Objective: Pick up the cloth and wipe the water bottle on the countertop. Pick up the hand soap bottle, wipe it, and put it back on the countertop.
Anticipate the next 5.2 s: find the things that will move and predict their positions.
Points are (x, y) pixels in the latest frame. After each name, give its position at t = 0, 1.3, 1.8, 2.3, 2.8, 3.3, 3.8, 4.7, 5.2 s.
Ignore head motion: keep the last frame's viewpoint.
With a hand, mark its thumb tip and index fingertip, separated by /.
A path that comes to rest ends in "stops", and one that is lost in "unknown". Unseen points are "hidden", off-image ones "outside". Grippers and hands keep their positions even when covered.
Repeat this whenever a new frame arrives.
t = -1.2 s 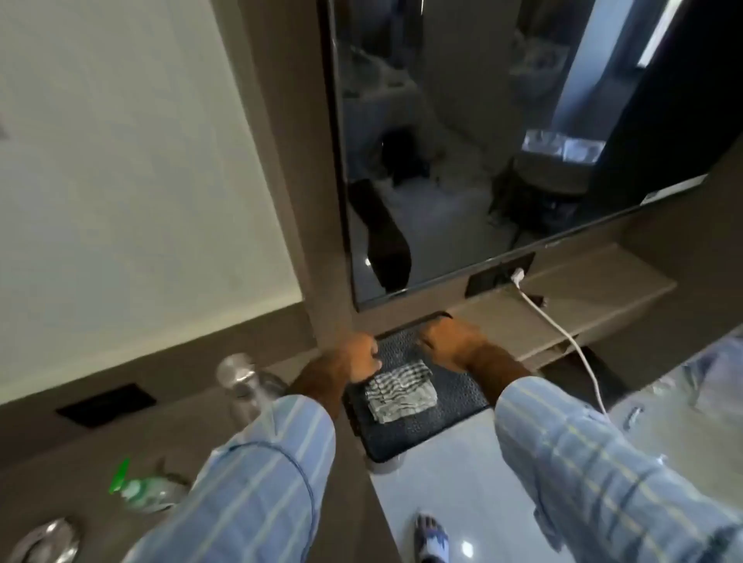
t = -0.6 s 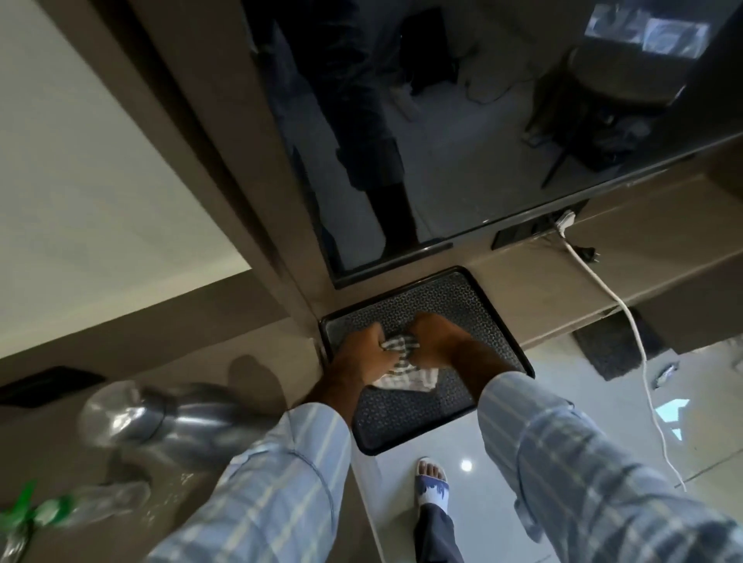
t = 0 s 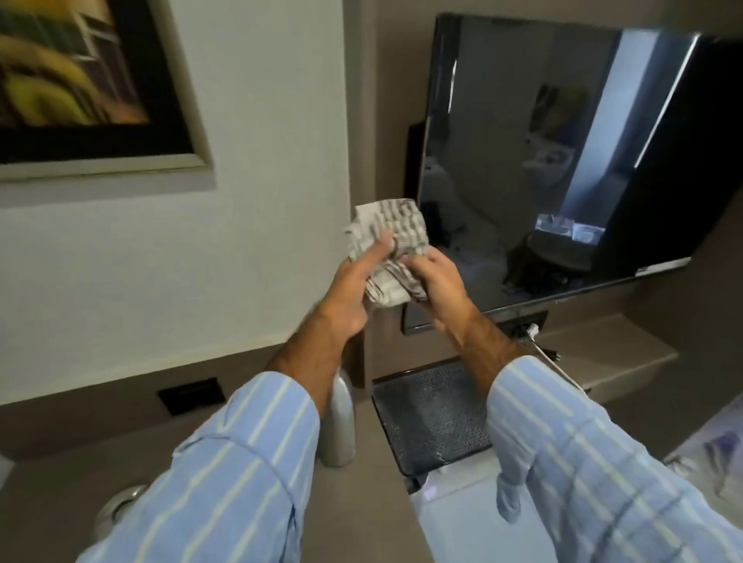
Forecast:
checkered cloth: (389, 250) (322, 405) (233, 407) (228, 421) (174, 381) (157, 368) (143, 373) (286, 491) outside
hand soap bottle with green pump: (232, 464) (232, 464) (237, 464) (241, 464) (212, 428) (184, 424) (189, 386) (247, 411) (218, 470)
left hand: (396, 238)/(410, 243) (323, 415)/(313, 405) (220, 403)/(222, 402) (228, 442)/(221, 428) (174, 394)/(170, 391) (188, 375)/(198, 379) (169, 364)/(177, 362) (282, 512)/(285, 475) outside
right hand: (401, 259)/(392, 252) (312, 339)/(304, 340) (301, 345)/(313, 350) (235, 478)/(240, 453) (203, 446)/(213, 424) (185, 444)/(167, 411) (182, 402)/(182, 380) (247, 436)/(259, 398) (227, 491)/(227, 458)

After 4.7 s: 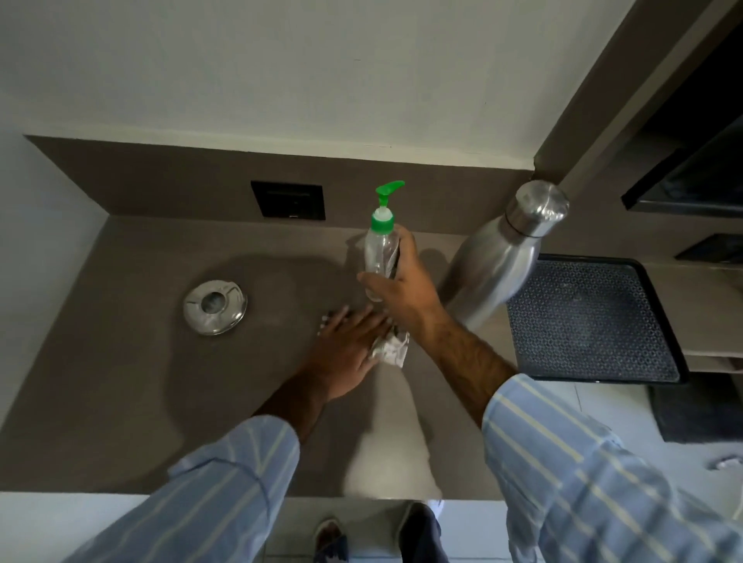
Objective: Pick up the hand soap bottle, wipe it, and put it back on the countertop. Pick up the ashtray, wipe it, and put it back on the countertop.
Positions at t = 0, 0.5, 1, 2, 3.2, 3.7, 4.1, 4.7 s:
checkered cloth: (381, 342) (262, 387) (135, 336) (171, 236) (146, 327) (289, 484) (155, 307) (114, 366)
hand soap bottle with green pump: (382, 250) (332, 302) (324, 309) stops
round steel ashtray: (215, 306) (215, 306) (215, 306) (201, 278) (206, 228) (185, 282) (240, 352) (230, 333)
left hand: (375, 363)/(385, 327) (256, 414)/(255, 395) (144, 344)/(135, 327) (181, 257)/(193, 243) (185, 332)/(165, 315) (284, 527)/(313, 480) (175, 315)/(164, 287) (146, 384)/(133, 354)
right hand: (362, 277)/(383, 232) (323, 325)/(326, 289) (325, 361)/(332, 342) (209, 244)/(161, 239) (209, 206)/(197, 214) (198, 269)/(189, 275) (247, 335)/(251, 345) (240, 315)/(259, 314)

